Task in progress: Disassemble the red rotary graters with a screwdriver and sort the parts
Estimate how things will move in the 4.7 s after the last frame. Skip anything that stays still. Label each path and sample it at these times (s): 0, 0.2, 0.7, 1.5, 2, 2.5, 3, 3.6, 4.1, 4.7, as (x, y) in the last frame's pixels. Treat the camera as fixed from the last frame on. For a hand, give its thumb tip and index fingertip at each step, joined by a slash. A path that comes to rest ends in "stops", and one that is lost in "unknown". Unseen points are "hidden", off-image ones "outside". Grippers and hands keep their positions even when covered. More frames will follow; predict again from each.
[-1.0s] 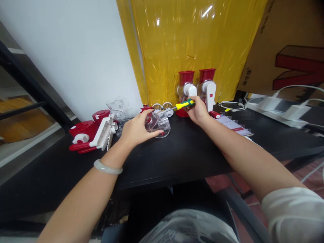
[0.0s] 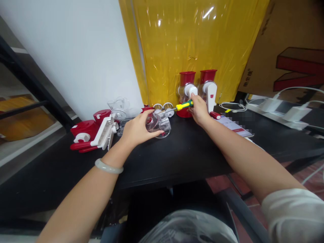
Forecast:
left hand: (162, 131)/(154, 111) (162, 131)/(153, 111) (162, 131)/(154, 112) (163, 131)/(154, 113) (163, 131)/(154, 113) (162, 131)/(153, 113) (162, 131)/(154, 112) (162, 130)/(153, 110) (161, 130)/(146, 116) (161, 130)/(150, 122)

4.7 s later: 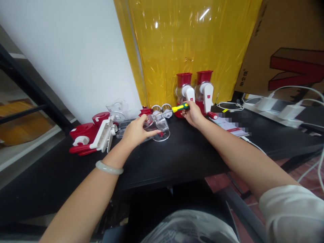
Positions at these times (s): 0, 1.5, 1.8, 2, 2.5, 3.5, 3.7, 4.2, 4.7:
right hand: (186, 102)/(186, 102) (187, 100)/(188, 103) (188, 98)/(187, 103) (186, 96)/(187, 102) unknown

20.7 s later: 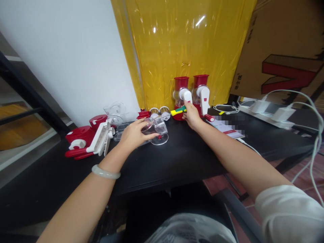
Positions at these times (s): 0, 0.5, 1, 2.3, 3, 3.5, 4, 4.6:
green and yellow screwdriver: (177, 111) (177, 111) (177, 112) (177, 111) (181, 108) (179, 114) (175, 120) (175, 122)
clear plastic grater housing: (154, 130) (155, 130) (154, 130) (154, 129) (154, 128) (141, 122) (142, 122) (148, 125)
left hand: (157, 135)/(151, 125) (157, 135)/(151, 125) (157, 135)/(151, 124) (157, 134)/(151, 125) (156, 133)/(150, 125) (143, 123)/(136, 121) (143, 122)/(137, 121) (148, 126)/(142, 123)
right hand: (184, 100)/(185, 107) (186, 100)/(185, 106) (186, 103)/(185, 105) (185, 104)/(185, 107) (190, 101)/(190, 104) (186, 103)/(187, 106) (179, 110)/(180, 113) (178, 111)/(179, 115)

